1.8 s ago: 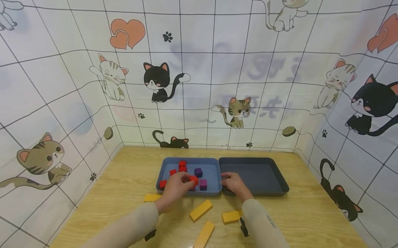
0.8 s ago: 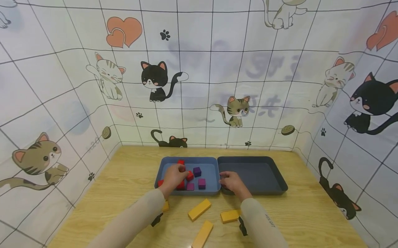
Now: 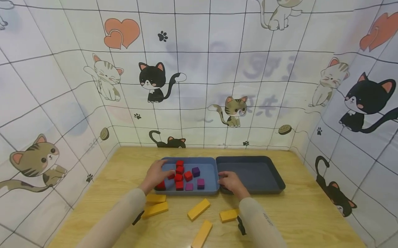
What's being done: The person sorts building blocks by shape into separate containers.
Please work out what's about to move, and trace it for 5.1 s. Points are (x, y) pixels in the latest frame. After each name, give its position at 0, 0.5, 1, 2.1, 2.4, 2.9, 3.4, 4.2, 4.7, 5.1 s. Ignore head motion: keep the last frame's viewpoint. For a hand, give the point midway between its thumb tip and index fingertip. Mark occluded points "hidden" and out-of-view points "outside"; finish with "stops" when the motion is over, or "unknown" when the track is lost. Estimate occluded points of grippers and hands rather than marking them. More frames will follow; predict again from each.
long yellow block: (231, 216) (231, 216) (231, 216) (232, 216) (231, 213) (237, 181) (236, 177) (232, 181) stops
left hand: (173, 166) (166, 177) (166, 180) (165, 181) (165, 181) (164, 181) (164, 181) (164, 180) (165, 181) (162, 175)
right hand: (222, 178) (221, 176) (225, 179) (238, 215) (238, 212) (244, 183) (242, 179) (238, 177) (233, 177) (227, 181)

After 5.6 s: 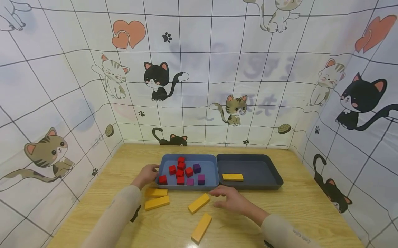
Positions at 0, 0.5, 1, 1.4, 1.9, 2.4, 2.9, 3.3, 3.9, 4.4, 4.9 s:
long yellow block: (201, 227) (201, 227) (202, 228) (202, 228) (208, 194) (239, 169) (247, 172) (244, 174) stops
right hand: (213, 198) (208, 217) (208, 223) (208, 224) (214, 194) (245, 173) (255, 174) (250, 172) (230, 172) (208, 192) (204, 201)

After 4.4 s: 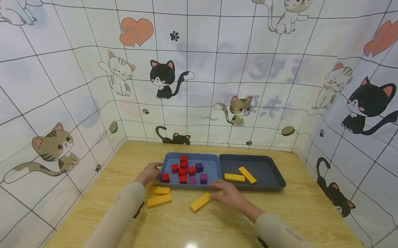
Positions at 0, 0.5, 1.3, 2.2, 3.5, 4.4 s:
long yellow block: (201, 202) (201, 202) (203, 205) (203, 201) (240, 167) (256, 169)
right hand: (211, 192) (207, 200) (209, 206) (209, 201) (246, 170) (261, 167)

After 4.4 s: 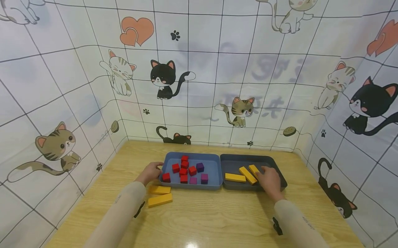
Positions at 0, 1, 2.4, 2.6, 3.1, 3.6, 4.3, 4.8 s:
long yellow block: (160, 200) (160, 200) (168, 205) (174, 205) (203, 180) (261, 165) (264, 171) (264, 171)
left hand: (164, 169) (165, 170) (165, 170) (165, 170) (164, 170) (164, 170) (164, 170) (157, 177)
right hand: (262, 171) (202, 185) (179, 203) (184, 204) (213, 182) (268, 169) (280, 174) (284, 181)

